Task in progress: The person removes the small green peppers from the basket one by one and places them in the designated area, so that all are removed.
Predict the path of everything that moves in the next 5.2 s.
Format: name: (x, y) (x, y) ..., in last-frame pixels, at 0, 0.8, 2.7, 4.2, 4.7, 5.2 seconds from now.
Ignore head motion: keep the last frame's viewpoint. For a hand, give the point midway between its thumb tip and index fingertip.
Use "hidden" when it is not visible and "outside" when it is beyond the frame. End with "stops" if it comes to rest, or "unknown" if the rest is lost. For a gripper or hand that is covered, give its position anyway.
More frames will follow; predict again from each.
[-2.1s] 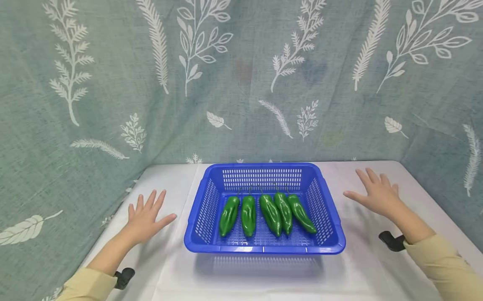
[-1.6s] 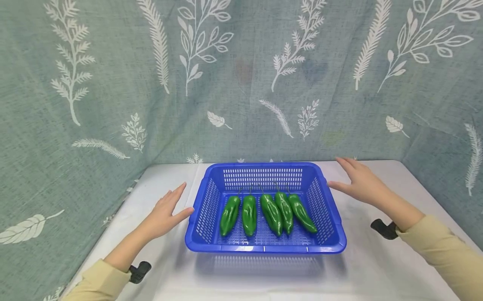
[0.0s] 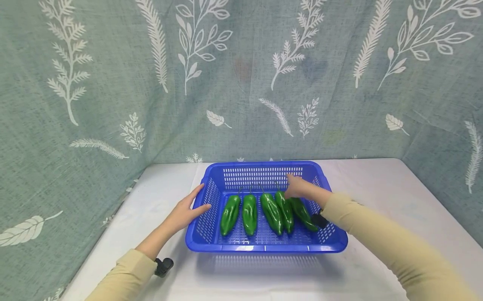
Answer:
small green pepper: (302, 213) (303, 214) (301, 197) (340, 177) (345, 191) (345, 197)
right hand: (278, 185) (285, 199) (284, 180) (327, 157) (331, 172) (331, 178)

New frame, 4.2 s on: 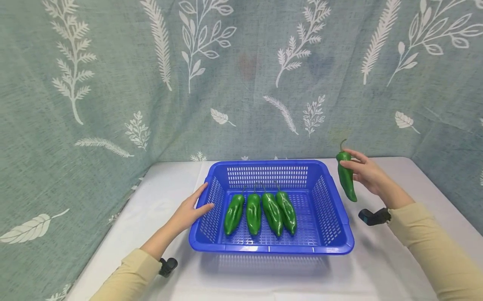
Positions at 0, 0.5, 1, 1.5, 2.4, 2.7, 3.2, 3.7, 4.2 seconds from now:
small green pepper: (346, 176) (351, 191) (351, 197) (346, 194) stops
right hand: (333, 156) (337, 171) (338, 177) (340, 178) (343, 173) (342, 168) (328, 162) (308, 165) (282, 171)

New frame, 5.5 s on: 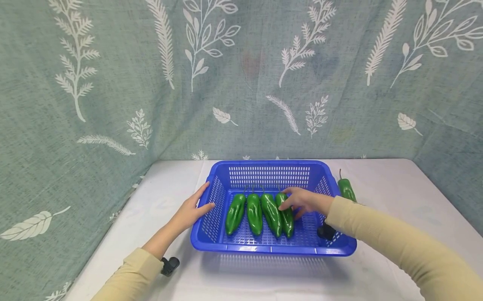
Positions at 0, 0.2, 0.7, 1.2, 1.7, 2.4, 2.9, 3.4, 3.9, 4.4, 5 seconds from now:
small green pepper: (286, 215) (285, 216) (280, 217) (277, 218) (276, 212) (275, 196) (285, 185) (303, 175) (320, 168) (342, 166) (360, 171)
right hand: (272, 201) (272, 202) (265, 205) (262, 206) (262, 197) (265, 181) (274, 170) (293, 162) (311, 154) (331, 151) (350, 158)

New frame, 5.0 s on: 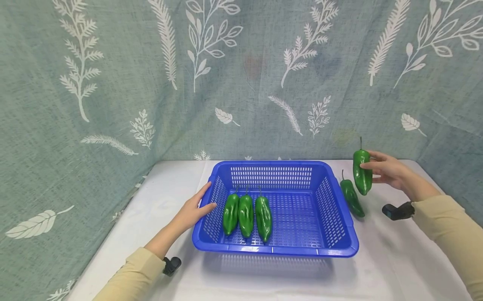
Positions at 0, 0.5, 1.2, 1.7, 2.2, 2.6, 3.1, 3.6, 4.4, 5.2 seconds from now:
small green pepper: (363, 172) (365, 181) (364, 194) stops
right hand: (353, 158) (356, 169) (355, 182) (355, 186) (355, 186) (357, 182) (357, 169) (349, 157) (321, 155) (285, 164)

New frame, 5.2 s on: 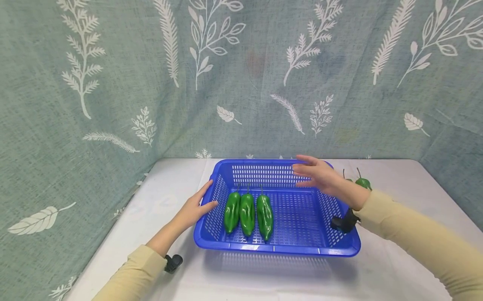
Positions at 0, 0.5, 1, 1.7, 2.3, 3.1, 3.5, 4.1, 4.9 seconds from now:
small green pepper: (265, 217) (265, 217) (265, 217) (265, 217) (264, 219) (262, 223) (262, 221) (261, 211) (275, 193)
right hand: (287, 162) (273, 174) (265, 185) (256, 197) (253, 205) (248, 210) (248, 208) (248, 196) (265, 178)

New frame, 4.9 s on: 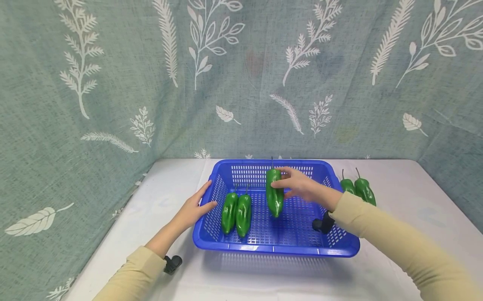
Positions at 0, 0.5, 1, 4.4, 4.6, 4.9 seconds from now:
small green pepper: (275, 193) (296, 180) (313, 170) hidden (384, 202) (384, 201)
right hand: (264, 178) (285, 165) (303, 155) unknown

